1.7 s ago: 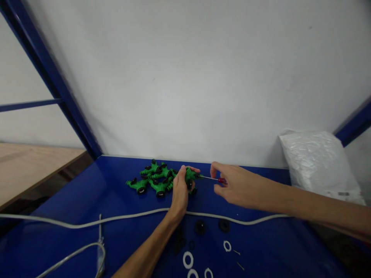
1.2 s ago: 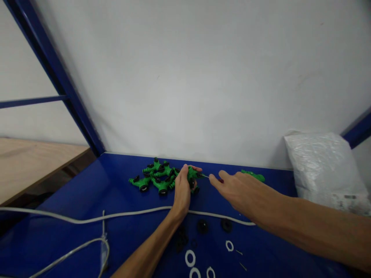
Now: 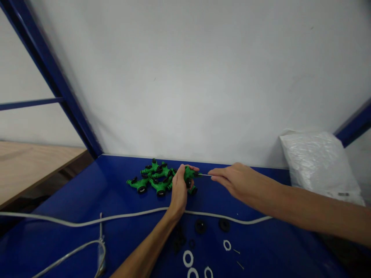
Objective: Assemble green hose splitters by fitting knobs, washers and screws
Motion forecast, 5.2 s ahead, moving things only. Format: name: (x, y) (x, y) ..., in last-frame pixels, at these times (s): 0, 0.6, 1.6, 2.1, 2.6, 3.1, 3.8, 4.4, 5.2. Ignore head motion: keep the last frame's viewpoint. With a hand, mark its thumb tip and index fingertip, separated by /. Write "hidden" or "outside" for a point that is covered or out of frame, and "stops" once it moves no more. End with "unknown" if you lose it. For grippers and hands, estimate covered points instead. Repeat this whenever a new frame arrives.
red-handled screwdriver: (218, 178) hidden (218, 181) (222, 182) (218, 183) (218, 182) (217, 180) (218, 185) (228, 191)
right hand: (214, 179)/(211, 182) (219, 184)/(210, 185) (218, 183)/(212, 188) (222, 185)/(212, 182) (220, 186)/(209, 185) (223, 186)/(210, 182) (213, 176)/(208, 184) (227, 190)/(207, 183) (225, 195)/(228, 203)

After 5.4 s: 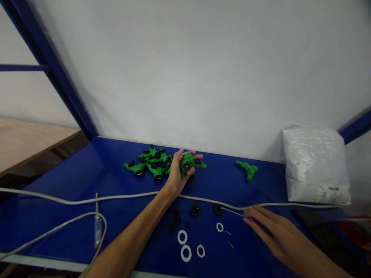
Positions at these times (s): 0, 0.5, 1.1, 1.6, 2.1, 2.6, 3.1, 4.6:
green hose splitter: (189, 162) (197, 162) (212, 170) (210, 176) (207, 176) (220, 166) (208, 170) (214, 187)
red-handled screwdriver: (246, 217) (244, 223) hidden hidden hidden hidden hidden (254, 219)
small black O-ring: hidden hidden hidden (179, 219) (186, 189) (200, 165) (195, 162) (209, 172)
left hand: (184, 148)/(195, 153) (195, 150)/(202, 156) (201, 183)/(205, 174) (178, 221)/(182, 221) (185, 189)/(183, 187) (202, 166)/(199, 166) (195, 161)/(193, 162) (210, 169)/(208, 178)
right hand: (250, 218)/(242, 218) (244, 218)/(237, 209) (217, 168)/(215, 165) (216, 172)/(212, 170) (213, 177)/(213, 173) (229, 164)/(220, 159) (215, 173)/(213, 168) (210, 174)/(200, 173)

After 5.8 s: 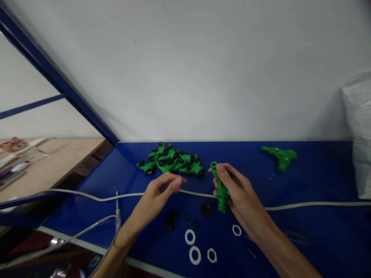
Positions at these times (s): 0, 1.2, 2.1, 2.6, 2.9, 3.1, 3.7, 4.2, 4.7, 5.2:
green hose splitter: (221, 188) (231, 179) (232, 176) (229, 172) (227, 169) (228, 169) (224, 169) (222, 175) (217, 182) (222, 170)
small black O-ring: (214, 168) (227, 158) hidden hidden hidden hidden hidden hidden hidden hidden
small black O-ring: (188, 217) (188, 217) (191, 198) (213, 168) (211, 165) (211, 165) (212, 167) (214, 170) (211, 177) (211, 167)
left hand: (182, 183)/(187, 186) (181, 224)/(186, 205) (192, 199)/(190, 199) (214, 169)/(212, 170) (212, 163)/(209, 161) (210, 163)/(211, 161) (209, 166)/(214, 161) (213, 170)/(216, 167) (210, 166)/(213, 173) (214, 171)/(215, 166)
right hand: (216, 165)/(212, 175) (229, 159)/(221, 166) (232, 157)/(234, 165) unknown

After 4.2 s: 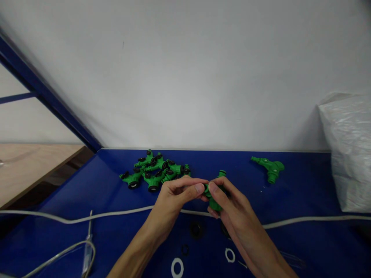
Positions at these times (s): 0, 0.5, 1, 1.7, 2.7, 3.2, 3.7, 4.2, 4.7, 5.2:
green hose splitter: (215, 193) (209, 202) (215, 187) (217, 185) (202, 193) (188, 185) (171, 180) (173, 178) (198, 175) (199, 177)
white round washer: (177, 268) (177, 268) (177, 268) (177, 268) (177, 268) (177, 268) (177, 268) (176, 270) (204, 172) (207, 175)
small black O-ring: (206, 188) (203, 196) (202, 183) (196, 183) hidden hidden hidden hidden hidden hidden
left hand: (205, 187)/(208, 184) (201, 182)/(204, 190) (206, 189)/(207, 182) (199, 186)/(197, 180) (195, 179)/(200, 176) (179, 171)/(186, 167) (157, 159)/(179, 167) (163, 159)/(186, 162) (197, 159)/(201, 156) (197, 165)/(205, 161)

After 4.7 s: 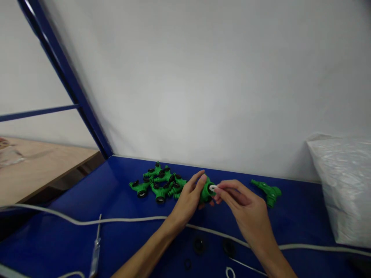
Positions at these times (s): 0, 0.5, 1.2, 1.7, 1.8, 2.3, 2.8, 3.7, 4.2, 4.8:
green hose splitter: (206, 191) (207, 192) (205, 189) (208, 190) (209, 190) (194, 176) (194, 178) (208, 182) (207, 186) (213, 192)
white round washer: (213, 188) (215, 191) (209, 191) hidden hidden hidden (192, 178) hidden hidden hidden
black threaded adapter ring: (199, 246) (199, 246) (199, 246) (199, 246) (199, 246) (199, 246) (200, 243) (217, 190) (217, 190) (223, 195)
left hand: (207, 175)/(208, 173) (207, 181)/(212, 179) (206, 189)/(212, 179) (208, 194)/(216, 185) (208, 193)/(216, 186) (194, 174)/(201, 170) (191, 177)/(199, 170) (209, 187)/(212, 172) (212, 188)/(215, 179) (217, 195)/(219, 183)
right hand: (217, 188)/(218, 190) (222, 192)/(218, 193) (214, 193)/(211, 196) (214, 192)/(217, 202) (213, 192)/(216, 202) (208, 205)/(203, 207) (201, 253)/(191, 240) (219, 197)/(217, 185) (226, 198)/(213, 183) (225, 191)/(222, 191)

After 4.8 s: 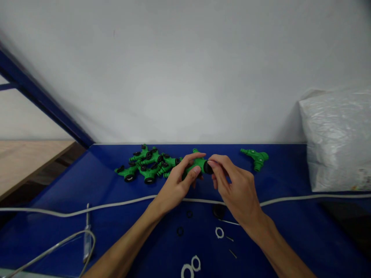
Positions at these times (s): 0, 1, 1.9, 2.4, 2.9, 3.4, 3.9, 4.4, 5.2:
green hose splitter: (197, 165) (191, 173) (182, 161) (181, 162) (183, 163) (192, 166) (189, 160) (195, 157) (190, 156)
large white round washer: (187, 272) (187, 272) (187, 272) (188, 254) (188, 240) stops
white tabbed washer: (196, 263) (196, 263) (196, 263) (197, 249) (199, 237) (195, 165) (199, 161) (198, 161) (193, 160)
black threaded adapter ring: (208, 167) (195, 175) (186, 154) (186, 154) (187, 156) (196, 166) (199, 162) (198, 163) (193, 161)
left hand: (201, 168)/(205, 155) (189, 170)/(197, 166) (182, 155)/(187, 151) (180, 155)/(187, 151) (180, 156)/(188, 152) (189, 162)/(197, 160) (192, 159)/(196, 157) (196, 164)/(198, 152) (192, 164)/(191, 160)
right hand: (210, 163)/(207, 162) (188, 179)/(197, 180) (192, 183)/(202, 170) unknown

